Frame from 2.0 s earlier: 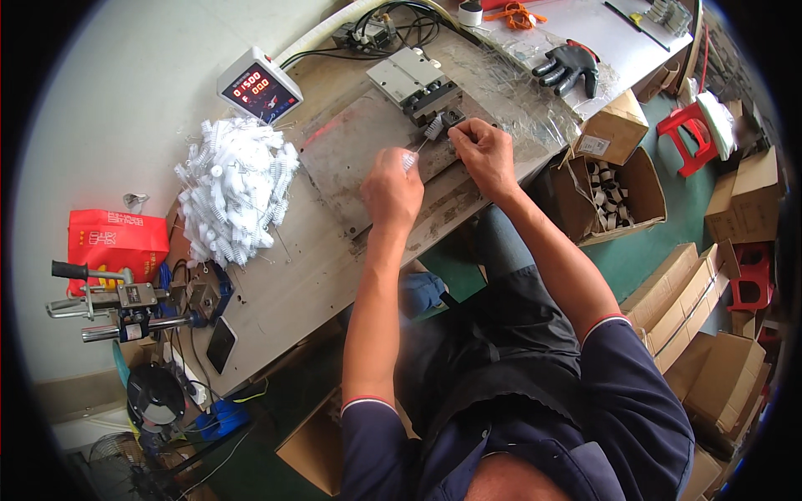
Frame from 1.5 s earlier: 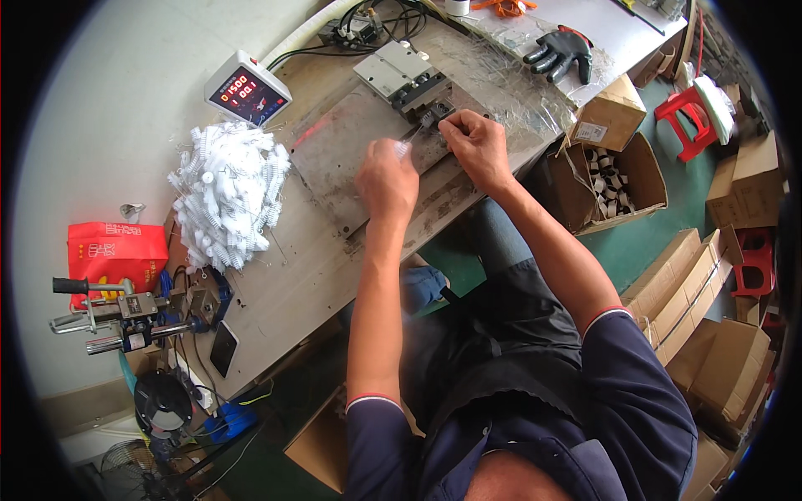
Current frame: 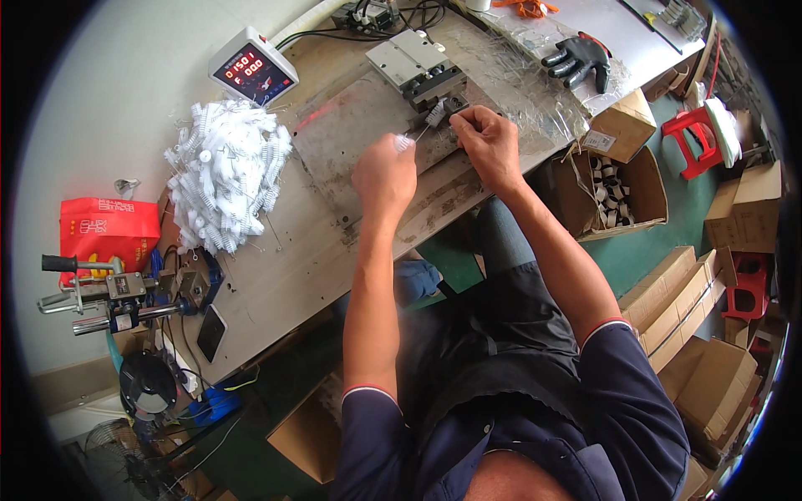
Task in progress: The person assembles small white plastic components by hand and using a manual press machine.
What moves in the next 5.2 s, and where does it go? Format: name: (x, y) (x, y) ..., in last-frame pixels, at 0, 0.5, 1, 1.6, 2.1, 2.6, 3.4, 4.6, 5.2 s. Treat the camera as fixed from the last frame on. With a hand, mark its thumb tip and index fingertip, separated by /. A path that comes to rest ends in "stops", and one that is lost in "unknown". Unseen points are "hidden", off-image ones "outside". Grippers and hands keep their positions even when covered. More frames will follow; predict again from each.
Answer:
white bristle brush with wire stem: (422, 129) (421, 132) (422, 127) (420, 131) (428, 151) (394, 146) (295, 251) (195, 269) (195, 267)
left hand: (412, 142)/(397, 150) (417, 141)/(402, 145) (416, 140)/(402, 141) (405, 154)/(396, 156) (406, 171)/(406, 162) (402, 148)/(379, 131) (295, 267)/(288, 253) (198, 275)/(202, 271) (201, 276)/(202, 270)
right hand: (456, 122)/(457, 122) (456, 120)/(458, 121) (456, 120)/(458, 121) (454, 121)/(456, 121) (453, 123)/(449, 121) (468, 122)/(465, 122) (306, 240)/(300, 231) (54, 268)/(46, 253) (100, 222)/(102, 204)

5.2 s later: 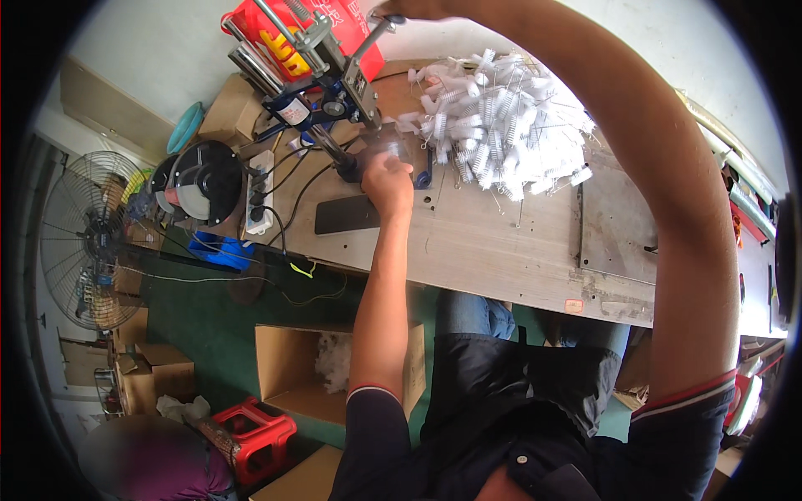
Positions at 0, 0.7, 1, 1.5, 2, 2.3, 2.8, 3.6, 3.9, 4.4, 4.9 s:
white bristle brush with wire stem: (392, 149) (391, 151) (388, 153) (385, 157) (389, 156) (387, 152) (386, 198) hidden hidden hidden hidden
left hand: (391, 162)/(393, 158) (391, 160)/(389, 157) (388, 160)/(388, 158) (391, 166)/(387, 159) (390, 164)/(389, 159) (391, 161)/(392, 157) (380, 214)/(379, 209) (392, 380)/(392, 378) (369, 358)/(370, 354) (451, 276)/(450, 265) (477, 207)/(476, 203)
right hand: (393, 16)/(407, 8) (435, 49)/(442, 39) (438, 72)/(449, 61) (430, 92)/(438, 83) (428, 98)/(437, 91) (427, 93)/(437, 84) (482, 36)/(478, 22) (616, 251)/(616, 246) (637, 261)/(639, 259) (604, 251)/(606, 250) (614, 258)/(617, 257)

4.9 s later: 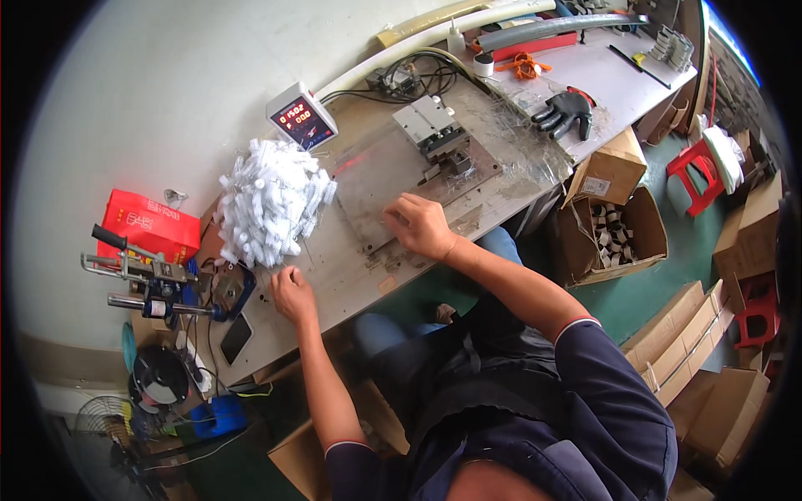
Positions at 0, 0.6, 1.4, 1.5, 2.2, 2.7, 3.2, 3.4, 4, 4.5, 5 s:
black smartphone: (236, 338) (236, 338) (236, 338) (236, 338) (236, 338) (236, 338) (236, 338) (231, 344) (220, 344) (197, 335) (184, 325)
left hand: (296, 272)/(293, 270) (299, 272)/(296, 276) (310, 258)/(295, 258) (314, 254)/(297, 251) (307, 258)/(291, 257) (251, 271)/(231, 270) (250, 295)/(230, 293) (251, 315)/(233, 308) (241, 339)/(225, 334) (223, 326)/(220, 331) (218, 317)/(214, 322)
right hand: (391, 220)/(393, 217) (479, 177)/(480, 174) (483, 181)/(484, 178) (483, 181)/(484, 178) (450, 197)/(451, 195) (417, 222)/(419, 220) (419, 223)/(421, 222) (420, 223)/(421, 222) (422, 223)/(423, 221) stops

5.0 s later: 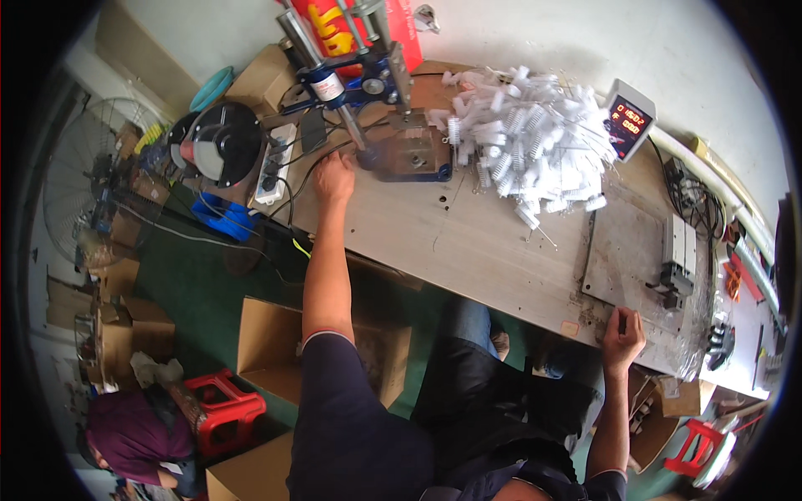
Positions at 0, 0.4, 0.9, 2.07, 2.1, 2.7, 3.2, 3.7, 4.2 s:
manual lever press with blue base: (367, 85) (359, 87) (352, 87) (367, 127) (370, 140) (370, 140) (338, 127) (351, 106) (346, 94)
left hand: (342, 157)/(329, 155) (442, 168)/(439, 160) (453, 137)/(440, 118) (408, 195)/(412, 178) (397, 193)/(395, 176) (371, 23)/(292, 7) outside outside outside
right hand: (616, 310)/(617, 309) (614, 309)/(616, 309) (613, 309)/(616, 310) (611, 308)/(614, 309) (611, 308)/(614, 309) (618, 304)/(620, 301) (607, 299)/(608, 297) (611, 307)/(613, 307) (501, 224)/(504, 215)

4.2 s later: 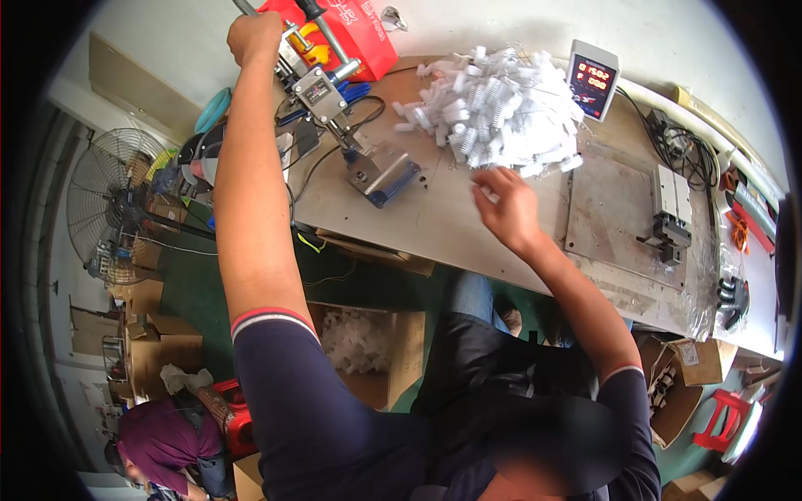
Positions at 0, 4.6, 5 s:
manual lever press with blue base: (322, 100) hidden (348, 167)
right hand: (473, 193)/(475, 185) (372, 164)/(374, 151) (405, 186)/(404, 148)

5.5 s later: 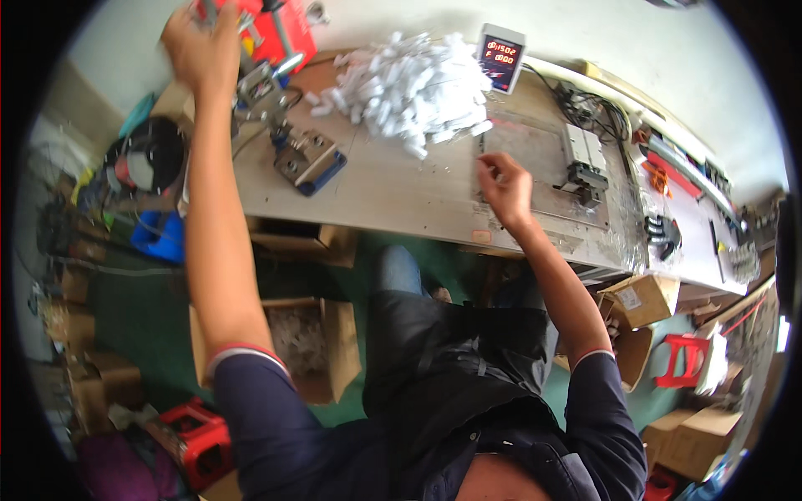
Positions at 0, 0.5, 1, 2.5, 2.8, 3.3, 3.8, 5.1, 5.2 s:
white bristle brush with wire stem: (415, 150) (411, 151) (406, 151) (579, 199) (580, 197) (580, 197) (582, 192) (573, 206) (566, 205)
left hand: (226, 11)/(181, 20) (400, 189)/(400, 185) (404, 187)/(401, 184) (478, 164)/(478, 161) (480, 165)/(479, 161) (480, 165)/(479, 163) (509, 173)/(509, 166) (551, 205)/(556, 206) (550, 206)/(555, 205)
right hand: (476, 167)/(477, 162) (424, 156)/(427, 158) (418, 161)/(424, 161) (580, 217)/(579, 221) (579, 214)/(579, 218) (579, 211)/(579, 216) (580, 202)/(578, 215) (579, 203)/(572, 201) (573, 205)/(567, 202)

